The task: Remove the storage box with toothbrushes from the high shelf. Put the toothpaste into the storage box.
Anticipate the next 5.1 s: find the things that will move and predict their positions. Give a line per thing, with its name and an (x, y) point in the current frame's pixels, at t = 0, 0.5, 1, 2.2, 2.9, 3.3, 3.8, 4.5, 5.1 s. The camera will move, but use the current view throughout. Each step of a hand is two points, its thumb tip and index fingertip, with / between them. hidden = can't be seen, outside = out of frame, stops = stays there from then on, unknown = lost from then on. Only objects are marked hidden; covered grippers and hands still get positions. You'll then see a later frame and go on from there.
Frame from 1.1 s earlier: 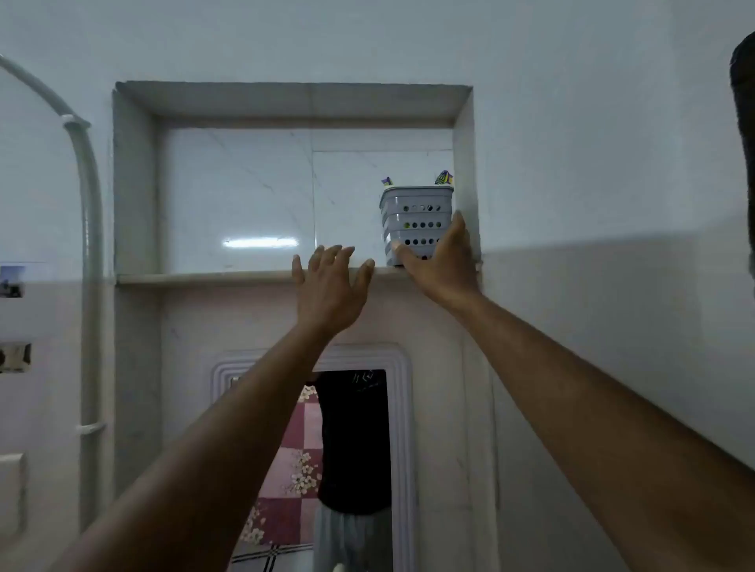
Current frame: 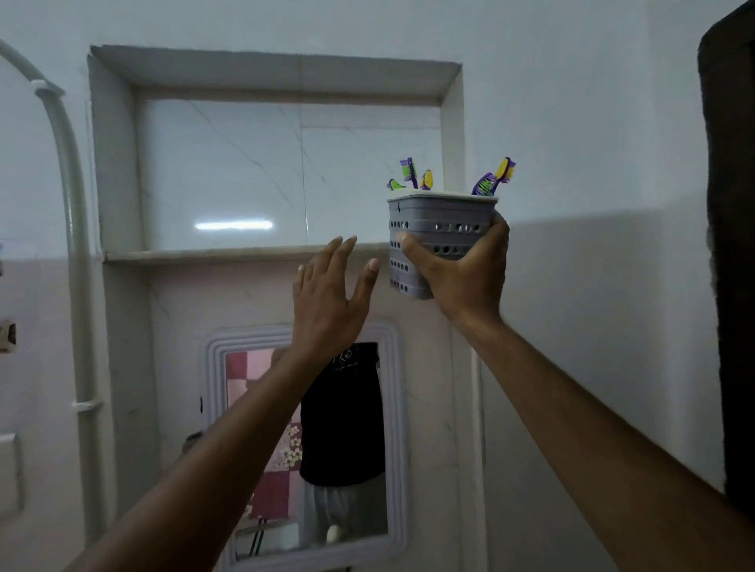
gray perforated toothbrush storage box: (439, 241) (436, 471) outside outside outside outside outside outside outside
left hand: (371, 264)/(351, 237) (370, 479)/(352, 452) outside outside outside outside outside outside outside
right hand: (401, 236)/(475, 211) (408, 485)/(471, 432) outside outside outside outside outside outside outside

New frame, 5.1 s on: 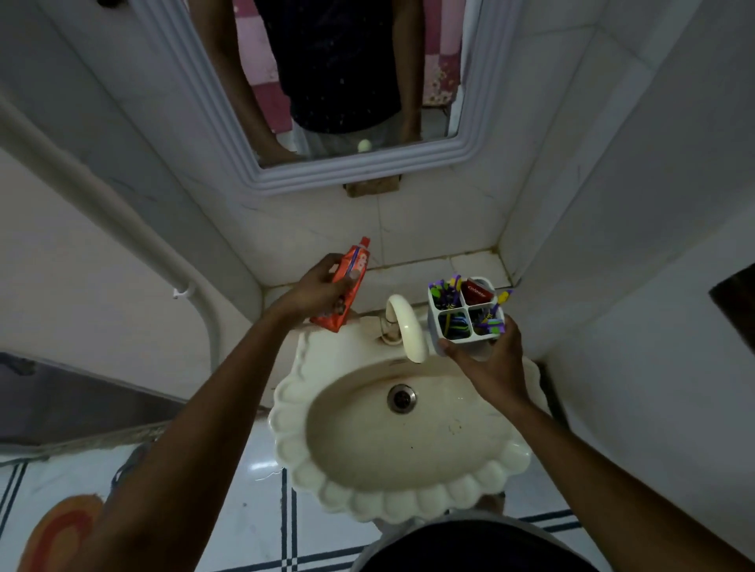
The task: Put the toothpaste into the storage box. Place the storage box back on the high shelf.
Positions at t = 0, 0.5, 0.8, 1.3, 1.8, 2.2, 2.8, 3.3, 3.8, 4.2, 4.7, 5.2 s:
gray perforated toothbrush storage box: (466, 315) (469, 316) (474, 317) (476, 318) (471, 315) (476, 302) (683, 190) hidden hidden hidden hidden hidden
purple and red toothpaste tube with white cap: (475, 292) (479, 293) (480, 293) (480, 293) (481, 291) (493, 265) outside hidden hidden hidden hidden hidden
orange-red toothpaste tube: (344, 287) (441, 293) (462, 315) (470, 324) (462, 316) (468, 281) (734, 58) hidden hidden hidden hidden hidden
left hand: (355, 276)/(351, 262) (424, 292)/(426, 275) (436, 300)/(444, 293) (454, 297)/(461, 298) (429, 276)/(424, 279) (422, 277)/(412, 264) (508, 193)/(468, 156) unknown
right hand: (441, 345)/(493, 311) (443, 346)/(495, 312) (446, 346)/(497, 312) (445, 346)/(498, 313) (440, 346)/(496, 303) (446, 314)/(504, 276) (658, 163)/(754, 79) unknown

